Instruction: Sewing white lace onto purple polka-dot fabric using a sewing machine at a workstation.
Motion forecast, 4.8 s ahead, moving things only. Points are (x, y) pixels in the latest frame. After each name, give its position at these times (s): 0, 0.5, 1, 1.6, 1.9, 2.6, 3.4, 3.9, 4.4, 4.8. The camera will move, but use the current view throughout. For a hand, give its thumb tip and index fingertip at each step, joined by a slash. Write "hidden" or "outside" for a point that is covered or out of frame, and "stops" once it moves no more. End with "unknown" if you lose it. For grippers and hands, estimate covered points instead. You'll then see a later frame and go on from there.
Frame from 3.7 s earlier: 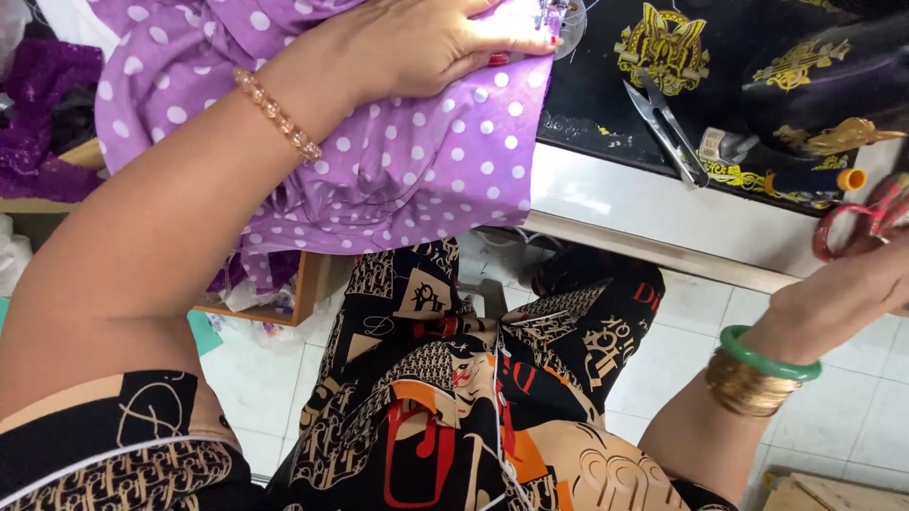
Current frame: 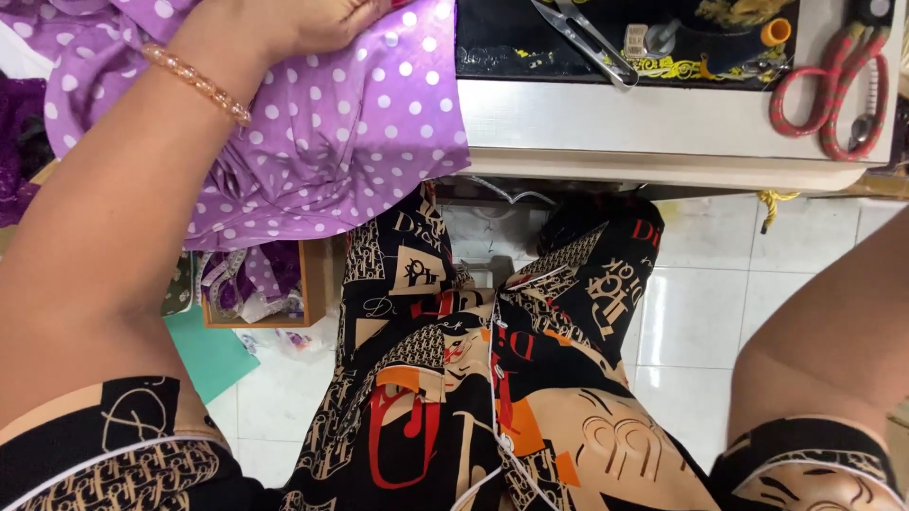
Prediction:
purple polka-dot fabric: hidden hidden (234, 99) (267, 90) (258, 95) (274, 96) (241, 99) (245, 101) (245, 105) (236, 106)

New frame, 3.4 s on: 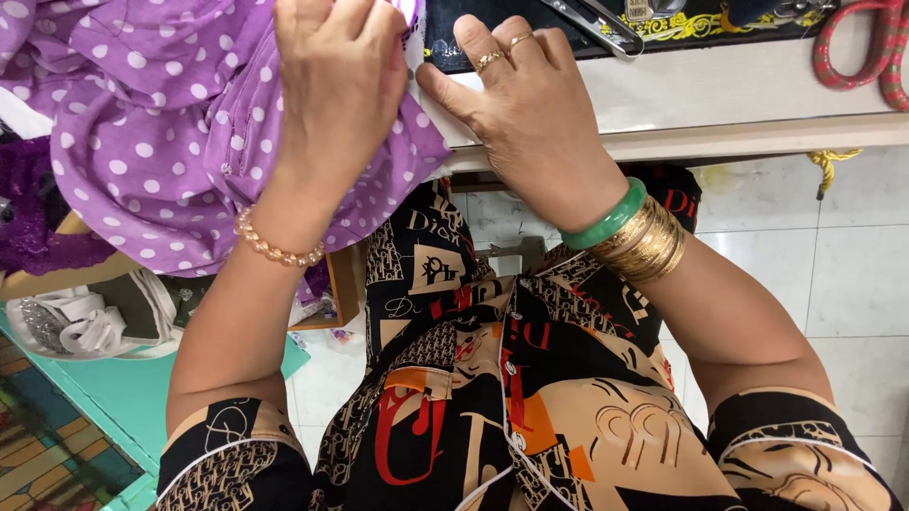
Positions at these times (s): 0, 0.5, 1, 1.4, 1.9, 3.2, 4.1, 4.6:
purple polka-dot fabric: (220, 121) (224, 123) (226, 126) (217, 129) (206, 134) (209, 102) (213, 108) (218, 113)
left hand: (389, 30)/(395, 29) (404, 33)/(401, 40) (398, 34)/(411, 19) (320, 60)/(343, 41) (339, 52)/(341, 42) (361, 55)/(343, 17) (349, 10)/outside (332, 10)/outside

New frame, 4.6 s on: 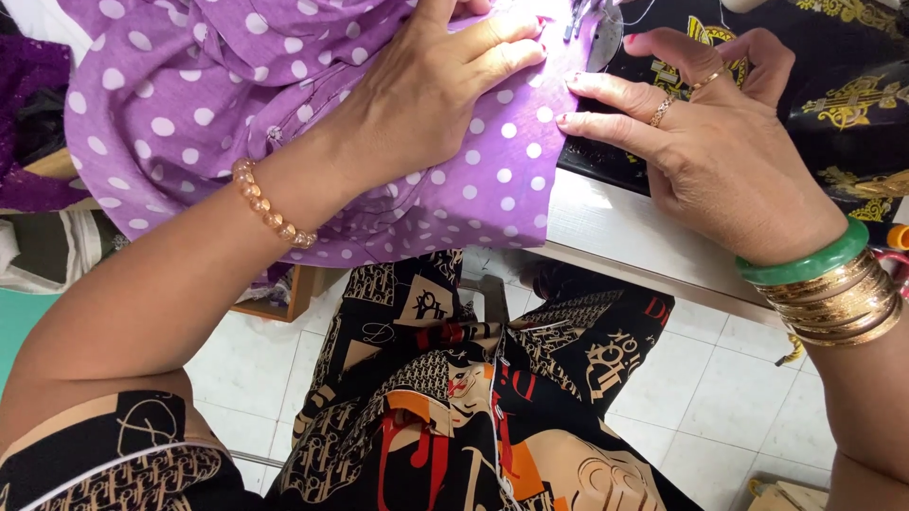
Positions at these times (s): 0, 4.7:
right hand: (673, 108)/(565, 116) (542, 387)/(523, 364)

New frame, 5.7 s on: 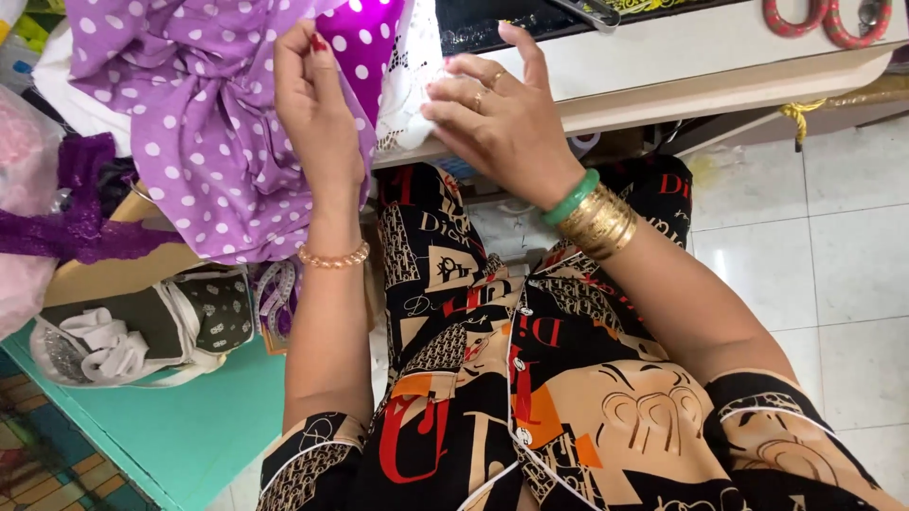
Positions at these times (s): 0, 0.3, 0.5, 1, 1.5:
purple polka-dot fabric: (227, 114) (261, 119) (266, 124) (273, 134) (255, 140)
white lace: (412, 88) (446, 95) (447, 121) (444, 127) (437, 123)
left hand: (325, 50)/(329, 33) (419, 86)/(425, 67) (432, 104)/(426, 76) (423, 110)/(421, 98) (402, 113)/(408, 87)
right hand: (423, 120)/(424, 108) (445, 120)/(440, 109) (464, 131)/(451, 108) (483, 132)/(465, 109) (497, 94)/(439, 64)

